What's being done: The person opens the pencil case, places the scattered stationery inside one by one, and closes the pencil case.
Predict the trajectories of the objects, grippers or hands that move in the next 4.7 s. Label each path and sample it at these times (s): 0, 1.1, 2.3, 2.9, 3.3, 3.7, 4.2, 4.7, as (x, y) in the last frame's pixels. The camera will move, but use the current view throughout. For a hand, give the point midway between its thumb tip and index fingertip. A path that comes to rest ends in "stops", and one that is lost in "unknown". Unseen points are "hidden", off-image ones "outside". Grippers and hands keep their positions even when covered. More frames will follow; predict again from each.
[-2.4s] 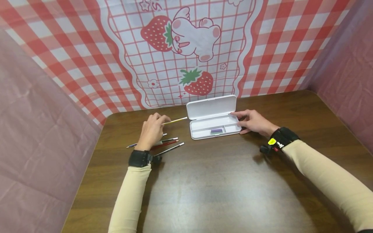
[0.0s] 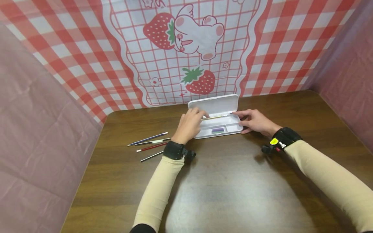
yellow pencil: (211, 118) (218, 119) (220, 124) (220, 124) (219, 124) stops
left hand: (207, 119) (215, 121) (218, 124) (217, 125) (217, 124) (217, 125) (217, 124) (220, 121)

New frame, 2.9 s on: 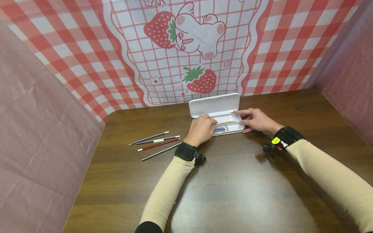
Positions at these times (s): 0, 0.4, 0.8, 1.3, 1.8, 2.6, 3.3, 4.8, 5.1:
left hand: (218, 124) (218, 124) (218, 124) (219, 123) (221, 120) (209, 126) (198, 128) (156, 129) (153, 134)

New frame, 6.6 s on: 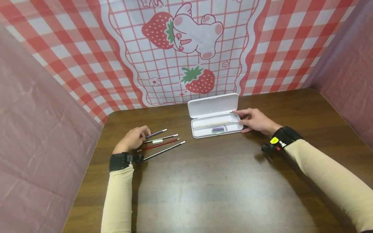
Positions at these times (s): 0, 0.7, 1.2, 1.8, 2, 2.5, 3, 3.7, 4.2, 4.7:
dark blue pencil: (149, 136) (149, 134) (149, 131) (146, 120) (146, 120) (147, 119) (151, 114) (162, 117) (172, 118) (184, 117)
left hand: (151, 136) (151, 134) (151, 131) (148, 121) (148, 120) (149, 119) (152, 115) (163, 118) (174, 118) (186, 116)

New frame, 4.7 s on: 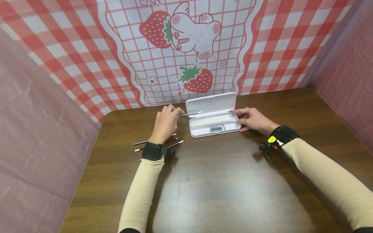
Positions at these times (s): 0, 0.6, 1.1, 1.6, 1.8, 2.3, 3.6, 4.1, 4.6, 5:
dark blue pencil: (182, 116) (194, 116) (202, 115) (207, 115) (209, 116) (212, 115) (214, 121) stops
left hand: (184, 116) (192, 116) (201, 115) (205, 115) (207, 116) (211, 116) (212, 121) (214, 122) (217, 121) (217, 122)

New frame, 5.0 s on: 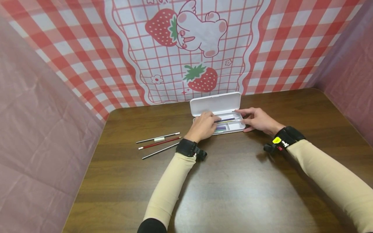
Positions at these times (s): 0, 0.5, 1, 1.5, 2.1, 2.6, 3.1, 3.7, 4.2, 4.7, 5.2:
left hand: (221, 121) (222, 122) (223, 120) (224, 118) (218, 125) (211, 129) (200, 133) (194, 134) (186, 129) (175, 126) (163, 124)

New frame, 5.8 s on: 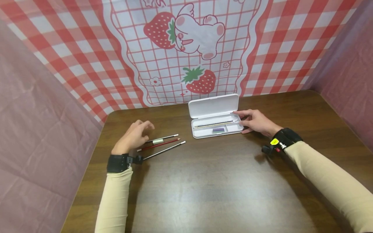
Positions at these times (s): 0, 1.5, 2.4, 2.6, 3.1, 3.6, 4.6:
black and silver pencil: (157, 139) (156, 137) (156, 136) (156, 134) (156, 130) (159, 129) (165, 124)
left hand: (155, 133) (154, 138) (154, 137) (154, 136) (154, 132) (155, 131) (158, 125)

